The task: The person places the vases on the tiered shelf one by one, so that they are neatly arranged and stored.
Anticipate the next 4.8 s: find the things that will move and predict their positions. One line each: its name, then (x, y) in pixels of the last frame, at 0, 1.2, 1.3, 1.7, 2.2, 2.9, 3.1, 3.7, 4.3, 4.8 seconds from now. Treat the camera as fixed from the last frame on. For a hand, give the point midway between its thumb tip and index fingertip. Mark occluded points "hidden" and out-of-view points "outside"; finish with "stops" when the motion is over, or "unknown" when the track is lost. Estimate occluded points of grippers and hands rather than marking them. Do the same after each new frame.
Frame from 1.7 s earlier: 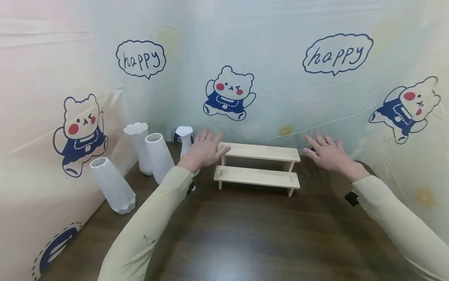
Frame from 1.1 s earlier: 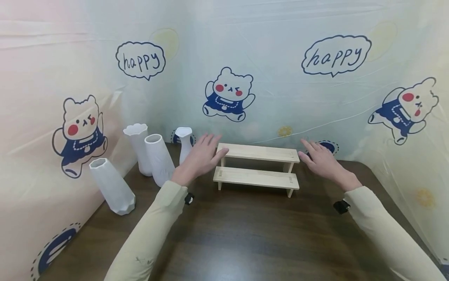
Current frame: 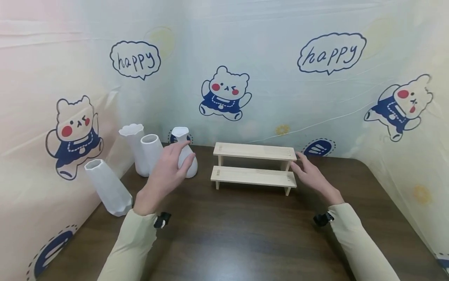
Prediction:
white faceted tapered vase: (109, 188) (109, 188) (109, 188) (109, 188) (109, 188) (109, 188) (112, 187) (115, 187) (124, 177) (146, 169)
left hand: (186, 149) (110, 139) (105, 139) (90, 141) (86, 149) (92, 159) (92, 160) (101, 162) (111, 153) (135, 143)
right hand: (288, 157) (281, 174) stops

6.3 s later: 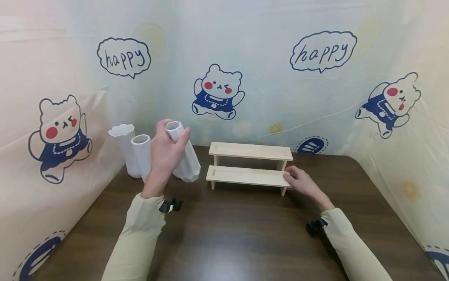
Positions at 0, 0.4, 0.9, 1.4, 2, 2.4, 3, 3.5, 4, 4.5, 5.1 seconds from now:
white faceted tapered vase: (183, 153) (193, 149) (213, 147) (232, 149) (253, 153) (266, 155) (272, 155) (272, 153) stops
left hand: (173, 125) (185, 121) (209, 120) (231, 123) (254, 127) (267, 130) (275, 132) stops

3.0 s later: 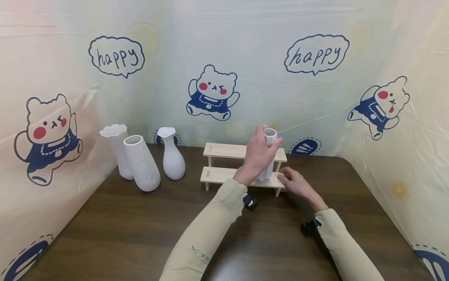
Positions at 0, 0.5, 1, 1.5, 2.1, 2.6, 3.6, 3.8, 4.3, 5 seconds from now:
left hand: (270, 133) (269, 132) (269, 132) (268, 133) (267, 133) (254, 137) (218, 142) (209, 142) (184, 139) (162, 138)

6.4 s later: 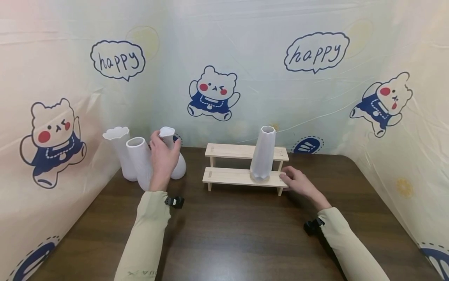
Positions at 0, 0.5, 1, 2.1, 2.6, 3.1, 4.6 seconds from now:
white bulbous vase with narrow neck: (174, 155) (174, 151) (175, 151) (178, 153) (183, 153) (195, 152) (233, 153)
left hand: (161, 135) (159, 131) (163, 131) (167, 132) (172, 129) (186, 126) (230, 129)

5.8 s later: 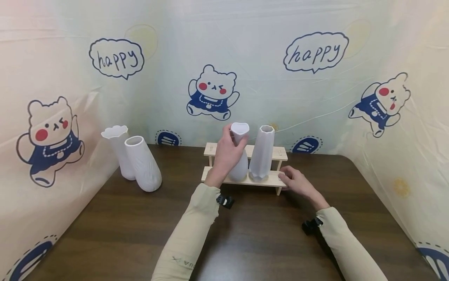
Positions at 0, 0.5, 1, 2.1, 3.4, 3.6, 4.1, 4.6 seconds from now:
left hand: (235, 131) (227, 137) (211, 142) (179, 142) (118, 140) (121, 138) (124, 135) (129, 138)

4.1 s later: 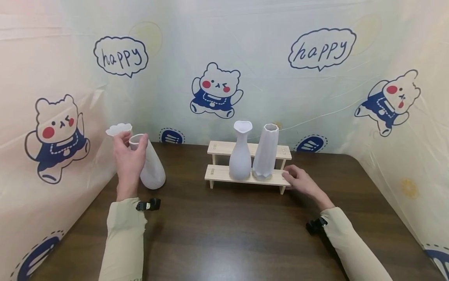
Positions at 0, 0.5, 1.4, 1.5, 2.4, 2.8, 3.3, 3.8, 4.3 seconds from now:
white textured vase with round mouth: (149, 162) (148, 161) (148, 162) (148, 162) (151, 165) (156, 165) (166, 159) (181, 146) (195, 133)
left hand: (128, 133) (133, 136) (136, 139) (136, 139) (135, 137) (143, 137) (156, 132) (173, 118) (196, 105)

